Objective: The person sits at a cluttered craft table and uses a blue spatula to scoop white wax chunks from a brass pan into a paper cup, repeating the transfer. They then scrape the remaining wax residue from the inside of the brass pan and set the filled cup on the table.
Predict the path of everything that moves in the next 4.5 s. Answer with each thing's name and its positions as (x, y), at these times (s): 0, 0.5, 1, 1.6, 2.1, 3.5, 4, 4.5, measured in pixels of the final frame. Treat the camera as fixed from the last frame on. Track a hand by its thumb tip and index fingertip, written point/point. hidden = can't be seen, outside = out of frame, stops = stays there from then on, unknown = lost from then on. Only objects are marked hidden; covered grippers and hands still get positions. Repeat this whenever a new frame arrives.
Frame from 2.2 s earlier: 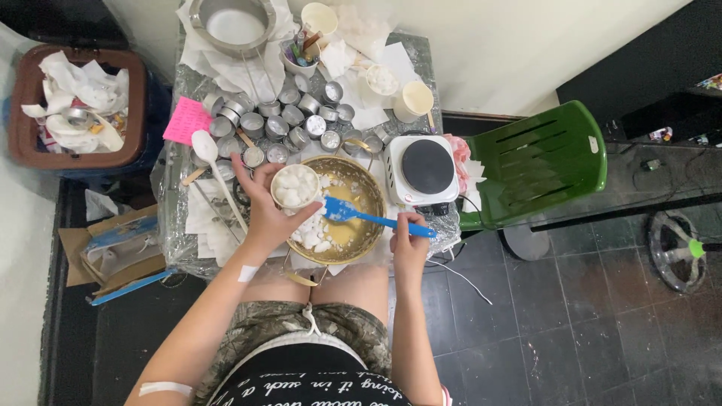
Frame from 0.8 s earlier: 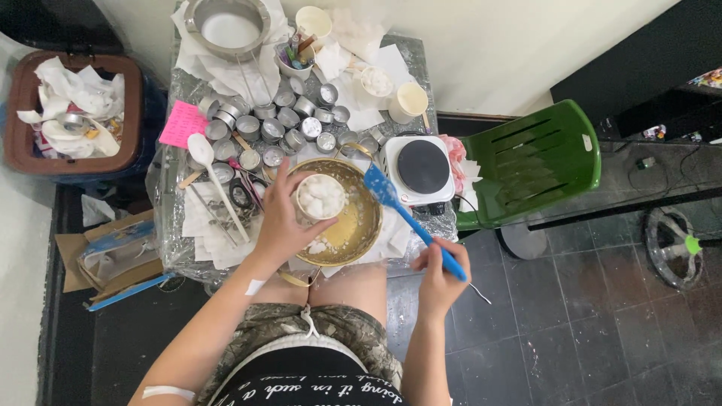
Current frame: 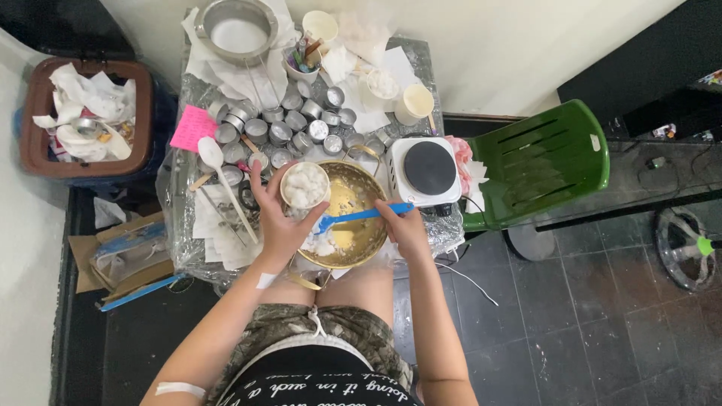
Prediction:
blue spatula: (361, 215) (386, 219) (395, 218) (413, 224) (363, 218) stops
paper cup: (305, 187) (294, 193) (337, 201) (337, 206) (336, 206) (356, 181) (360, 138) (346, 101)
left hand: (325, 205)/(256, 162) (315, 211)/(250, 161) (351, 223)/(308, 162) (350, 226)/(339, 181) (349, 226)/(331, 171) (356, 214)/(343, 138) (360, 175)/(349, 98) (351, 137)/(337, 70)
right hand: (380, 205)/(377, 209) (424, 215)/(413, 217) (417, 236)/(420, 230) (432, 245)/(433, 242) (404, 244)/(447, 235) (341, 214)/(357, 176) (344, 195)/(386, 140) (404, 166)/(423, 128)

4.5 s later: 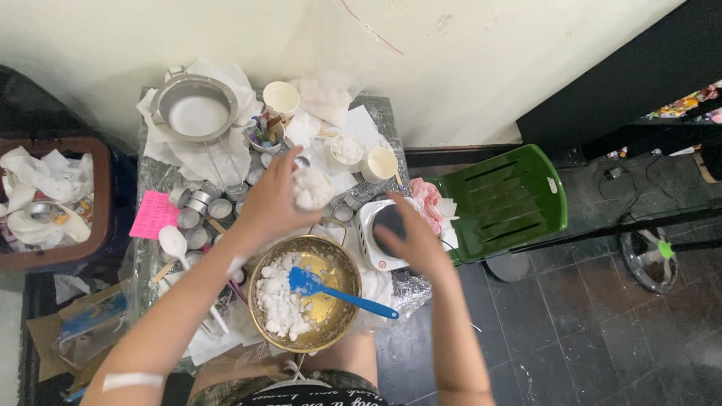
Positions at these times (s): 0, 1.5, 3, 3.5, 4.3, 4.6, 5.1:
blue spatula: (338, 294) (338, 294) (387, 312) (334, 332) (374, 324) (395, 316) (340, 302)
paper cup: (311, 189) (391, 148) (382, 156) stops
paper cup: (380, 164) (418, 167) (248, 308) (257, 310) (299, 314) (295, 312) (256, 316)
left hand: (321, 213)/(301, 149) (385, 179)/(392, 114) (268, 324)/(223, 281) (267, 330)/(235, 287) (315, 325)/(272, 279) (310, 324)/(267, 281) (276, 329)/(232, 294)
right hand: (378, 233)/(393, 191) (409, 172)/(431, 150) (411, 298)/(406, 292) (356, 338)/(352, 327) (404, 342)/(404, 328) (419, 330)/(420, 318) (367, 297)/(361, 290)

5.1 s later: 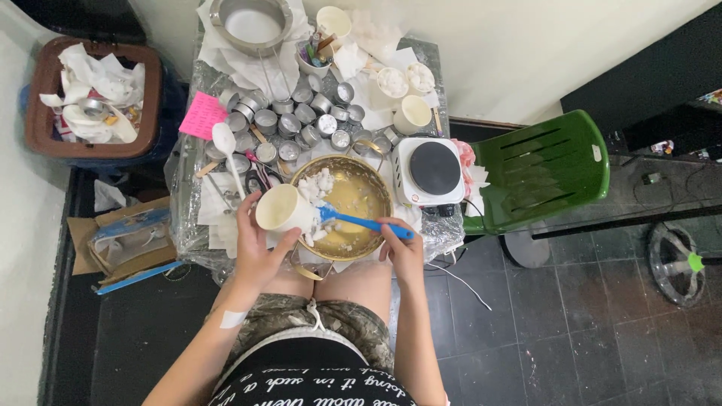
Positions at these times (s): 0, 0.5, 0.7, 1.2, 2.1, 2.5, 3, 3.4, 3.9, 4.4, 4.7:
blue spatula: (360, 222) (371, 229) (397, 226) (408, 244) (378, 236) (400, 234) (367, 201) (366, 223) (407, 217) (431, 235) (375, 247)
paper cup: (284, 210) (278, 211) (307, 216) (300, 200) (294, 209) (319, 207) (288, 202) (288, 208) (311, 216) (318, 205) (307, 201)
left hand: (298, 233)/(262, 194) (294, 235)/(251, 190) (317, 240)/(282, 190) (317, 224)/(278, 179) (310, 234)/(268, 184) (329, 233)/(295, 181) (302, 226)/(265, 181) (302, 234)/(261, 185) (319, 241)/(285, 186) (328, 230)/(294, 176) (318, 226)/(282, 176)
right hand: (385, 227)/(380, 221) (406, 247)/(399, 238) (429, 252)/(424, 240) (436, 249)/(431, 245) (407, 261)/(402, 249) (422, 269)/(424, 258) (392, 201)/(386, 198) (394, 228)/(386, 221) (443, 238)/(436, 228) (458, 252)/(455, 244) (403, 254)/(399, 251)

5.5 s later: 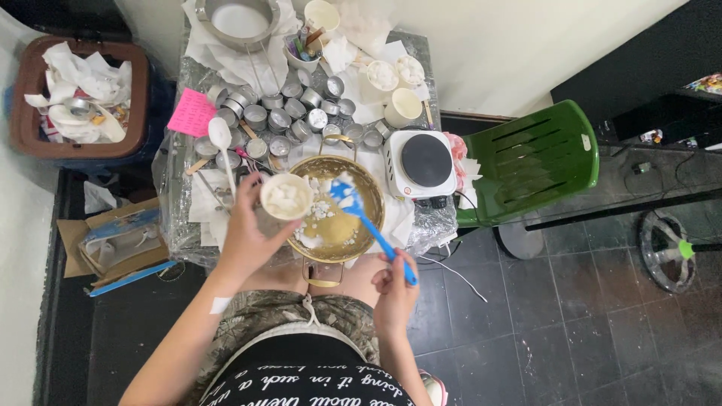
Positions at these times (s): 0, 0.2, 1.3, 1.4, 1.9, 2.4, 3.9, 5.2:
blue spatula: (372, 229) (384, 230) (349, 226) (353, 229) (396, 222) (404, 233) (397, 229) (377, 230)
paper cup: (285, 198) (321, 206) (290, 193) (290, 192) (309, 210) (301, 200) (315, 194) (316, 206)
left hand: (299, 225)/(255, 173) (330, 234)/(298, 175) (298, 218)/(261, 163) (300, 220)/(256, 161) (315, 237)/(277, 176) (310, 225)/(267, 169) (326, 218)/(283, 168) (324, 231)/(290, 170)
right hand: (398, 259)/(393, 249) (416, 264)/(414, 254) (375, 231)/(368, 225) (382, 235)/(374, 228) (435, 246)/(433, 236) (434, 231)/(428, 232) (416, 256)/(417, 247) (402, 253)/(404, 239)

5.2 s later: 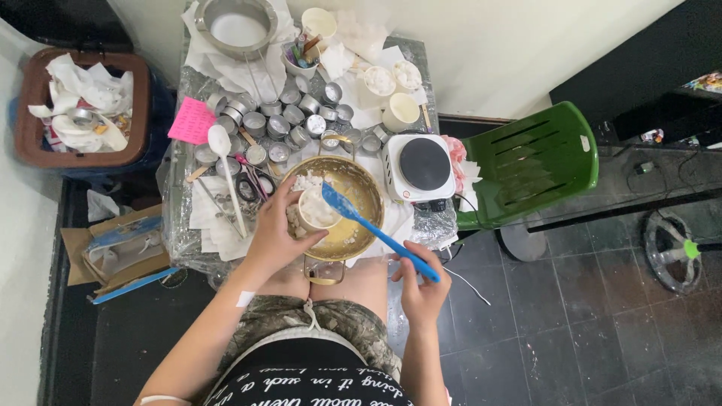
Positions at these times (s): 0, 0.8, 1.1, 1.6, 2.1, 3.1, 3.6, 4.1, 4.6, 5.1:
blue spatula: (378, 233) (343, 239) (363, 220) (388, 219) (350, 173) (379, 212) (386, 240) (347, 243) (377, 219) (393, 245)
paper cup: (317, 210) (294, 216) (275, 210) (301, 205) (282, 206) (314, 211) (292, 201) (297, 231) (294, 216) (293, 199)
left hand: (325, 235)/(291, 175) (299, 243)/(267, 188) (286, 236)/(245, 181) (312, 231)/(278, 175) (291, 231)/(251, 179) (320, 238)/(288, 178) (300, 225)/(263, 177) (306, 258)/(269, 209) (303, 243)/(263, 191) (307, 223)/(266, 177)
right hand: (404, 256)/(406, 242) (359, 248)/(357, 246) (394, 243)/(390, 236) (411, 246)/(414, 237) (374, 154)/(369, 155) (412, 226)/(411, 216) (415, 233)/(409, 238) (367, 246)/(363, 246) (417, 238)/(409, 231) (430, 277)/(423, 272)

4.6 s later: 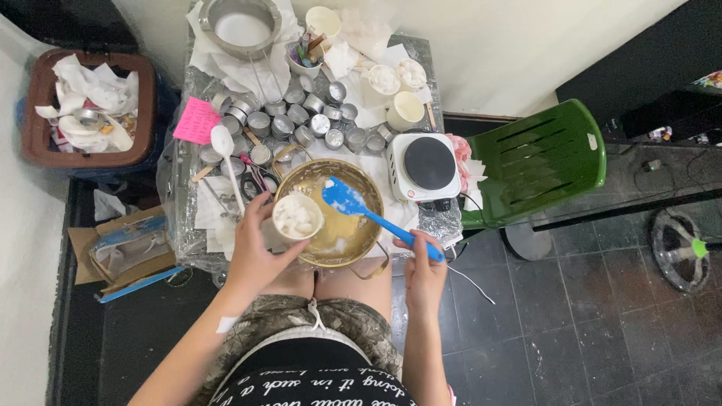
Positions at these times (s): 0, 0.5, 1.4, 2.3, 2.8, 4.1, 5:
blue spatula: (380, 221) (396, 246) (357, 233) (391, 216) (366, 179) (392, 230) (348, 240)
paper cup: (297, 218) (296, 200) (292, 214) (318, 201) (284, 198) (314, 206) (307, 244)
brass pan with two handles: (329, 213) (329, 213) (331, 194) (330, 195) (330, 195) (330, 195) (335, 208)
left hand: (306, 245)/(266, 193) (310, 225)/(269, 179) (301, 239)/(266, 193) (323, 229)/(291, 171) (295, 225)/(257, 174) (320, 233)/(284, 177) (317, 274)/(279, 218)
right hand: (420, 240)/(412, 232) (433, 279)/(426, 274) (379, 232)/(374, 237) (413, 247)/(416, 240) (390, 180)/(388, 178) (415, 263)/(419, 256) (378, 252)/(370, 250)

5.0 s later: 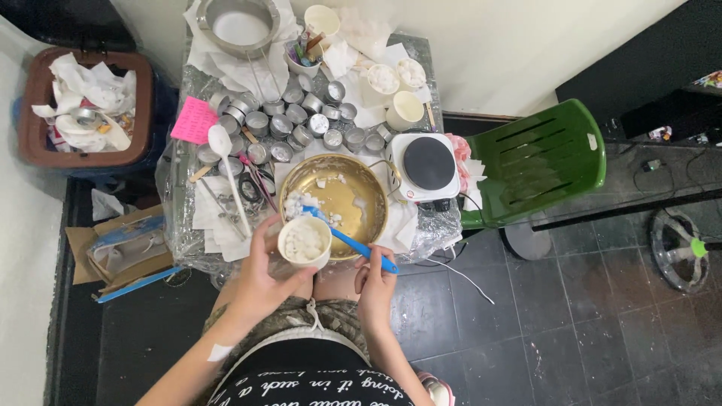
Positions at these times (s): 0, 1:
blue spatula: (346, 239) (406, 217)
paper cup: (305, 242) (294, 203)
left hand: (314, 272)/(277, 217) (306, 229)/(265, 180)
right hand: (376, 251)/(368, 249) (435, 221)/(429, 221)

